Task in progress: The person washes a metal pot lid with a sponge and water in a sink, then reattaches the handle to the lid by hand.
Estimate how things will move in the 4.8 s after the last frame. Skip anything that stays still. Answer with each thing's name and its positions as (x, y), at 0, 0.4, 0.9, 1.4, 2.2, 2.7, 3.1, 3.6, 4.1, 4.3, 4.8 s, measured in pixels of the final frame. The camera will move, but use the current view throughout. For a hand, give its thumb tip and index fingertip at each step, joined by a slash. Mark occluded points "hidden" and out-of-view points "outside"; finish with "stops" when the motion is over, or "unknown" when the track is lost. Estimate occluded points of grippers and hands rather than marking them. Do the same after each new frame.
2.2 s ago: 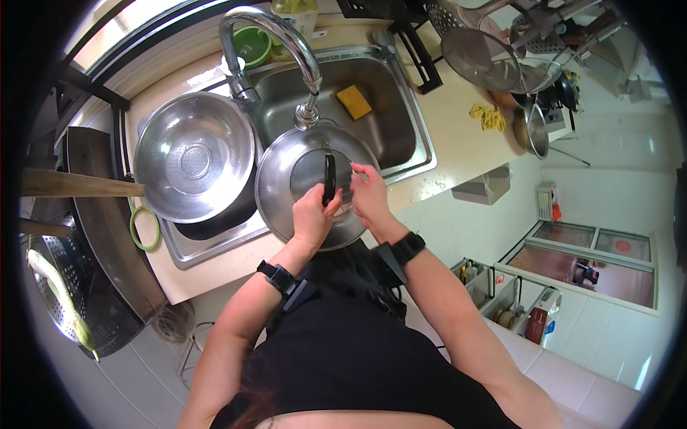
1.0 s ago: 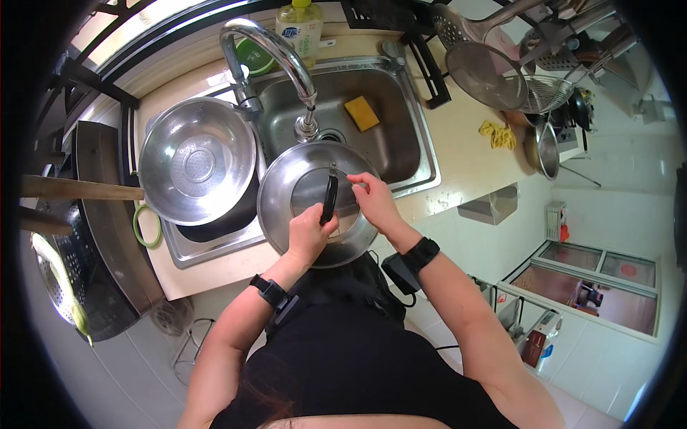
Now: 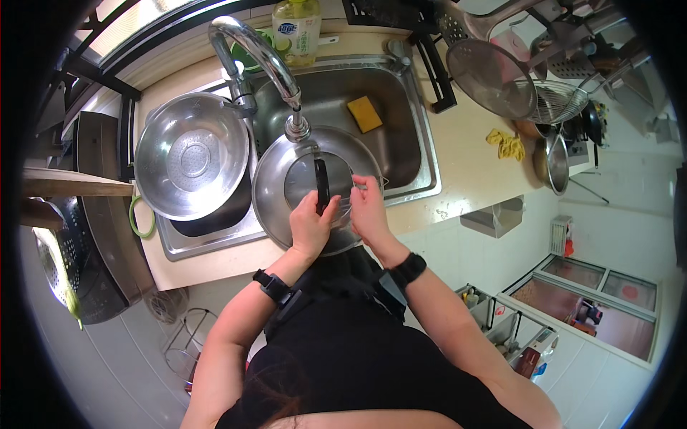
steel pot lid with black handle: (318, 189) (318, 190) (315, 189) (316, 193) (315, 188) (305, 192) (302, 191) (303, 189) (300, 187) (306, 190) (305, 190)
thin metal tool: (357, 186) (346, 173) (331, 157) (323, 159) (364, 171) (327, 132) (315, 149) (324, 152) hidden hidden hidden
left hand: (336, 195)/(322, 202) (337, 194)/(323, 202) (334, 194)/(322, 201) (329, 197)/(318, 206) (329, 191)/(316, 201) (315, 196)/(299, 204) (313, 192)/(297, 201) (316, 189)/(300, 199) (313, 184)/(298, 193) (316, 190)/(301, 197) (317, 191)/(303, 198)
right hand: (353, 189)/(353, 179) (349, 177)/(348, 168) (345, 167)/(340, 159) (335, 168)/(327, 158) (372, 172)/(365, 165) (350, 161)/(345, 164) (342, 169)/(342, 169) (345, 178)/(349, 177) (344, 171)/(344, 170) (341, 155)/(339, 155) (355, 169)/(352, 170)

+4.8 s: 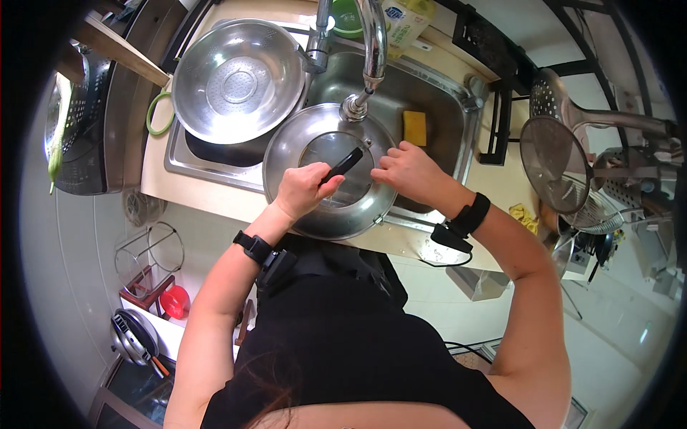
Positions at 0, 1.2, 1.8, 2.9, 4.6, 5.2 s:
thin metal tool: hidden (368, 146) (374, 154) (327, 200) (361, 197) (356, 198)
left hand: (342, 176)/(326, 175) (344, 175)/(327, 174) (345, 173)/(328, 173) (311, 160)/(325, 154) (302, 158)/(321, 150) (302, 160)/(320, 152)
right hand: (387, 175)/(384, 174) (384, 175)/(384, 174) (380, 182)/(379, 181) (355, 206)/(344, 200) (377, 195)/(371, 193) (369, 196)/(364, 195)

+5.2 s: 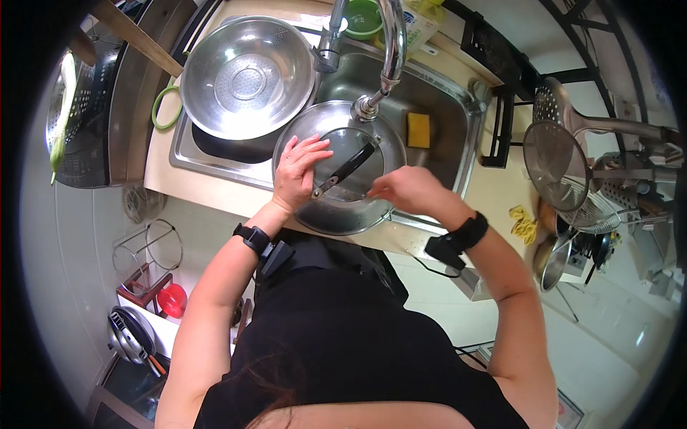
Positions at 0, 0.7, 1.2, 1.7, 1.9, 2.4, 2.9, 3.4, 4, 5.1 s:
steel pot lid with black handle: (341, 166) (341, 167) (341, 167) (342, 168) (342, 167) (343, 167) (344, 166) (348, 169) (351, 170) (355, 171)
thin metal tool: (363, 197) (333, 192) (327, 200) (328, 202) (327, 201) (327, 196) (330, 195) (378, 201) (380, 140) (408, 143)
right hand: (375, 195)/(371, 194) (352, 195)/(346, 191) (349, 211)/(334, 200) (343, 215)/(333, 202) (343, 216)/(333, 203) (346, 210)/(336, 196) (347, 208)/(339, 196) (383, 209)/(378, 196) (388, 155)/(384, 141) (415, 151)/(412, 139)

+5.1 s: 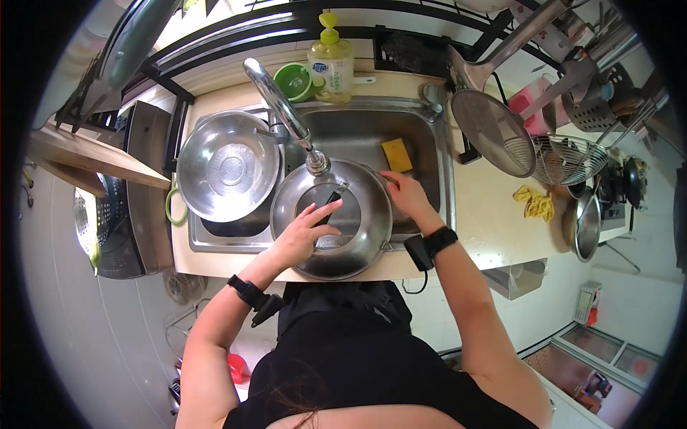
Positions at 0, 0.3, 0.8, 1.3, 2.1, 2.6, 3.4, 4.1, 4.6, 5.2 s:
thin metal tool: (379, 174) (355, 181) (354, 187) (356, 185) (352, 186) (349, 187) (351, 183) (354, 183) (348, 184) (353, 186)
left hand: (313, 235)/(335, 232) (320, 234)/(341, 229) (325, 230)/(345, 223) stops
right hand: (388, 179)/(382, 169) (371, 183)/(362, 179) (369, 191)/(361, 184) (371, 190)/(363, 183) (369, 190)/(361, 183) (365, 195)/(357, 186) (371, 190)/(358, 181) (370, 187)/(361, 180) (366, 192)/(355, 182) (370, 190)/(362, 182)

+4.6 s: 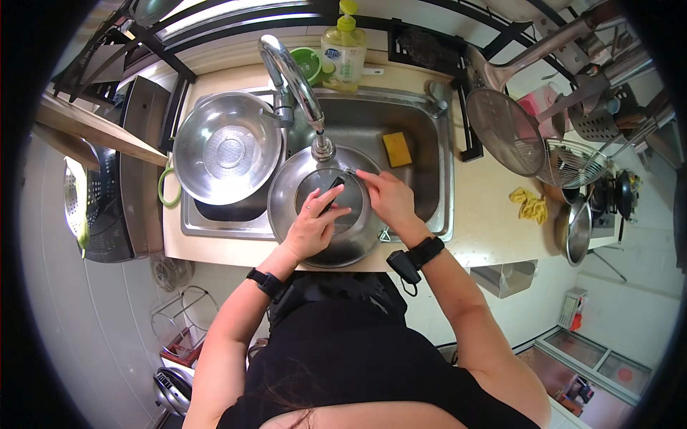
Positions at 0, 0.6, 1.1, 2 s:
steel pot lid with black handle: (330, 205) (330, 205) (330, 206) (316, 220)
thin metal tool: (352, 173) (357, 175) (362, 179) (347, 201)
left hand: (328, 217)/(348, 208) (329, 218)/(348, 209) (325, 215)/(337, 188) (322, 213)/(318, 206)
right hand: (370, 182)/(360, 171) (374, 180)/(366, 172) (374, 184)/(367, 174) (364, 208)/(354, 200)

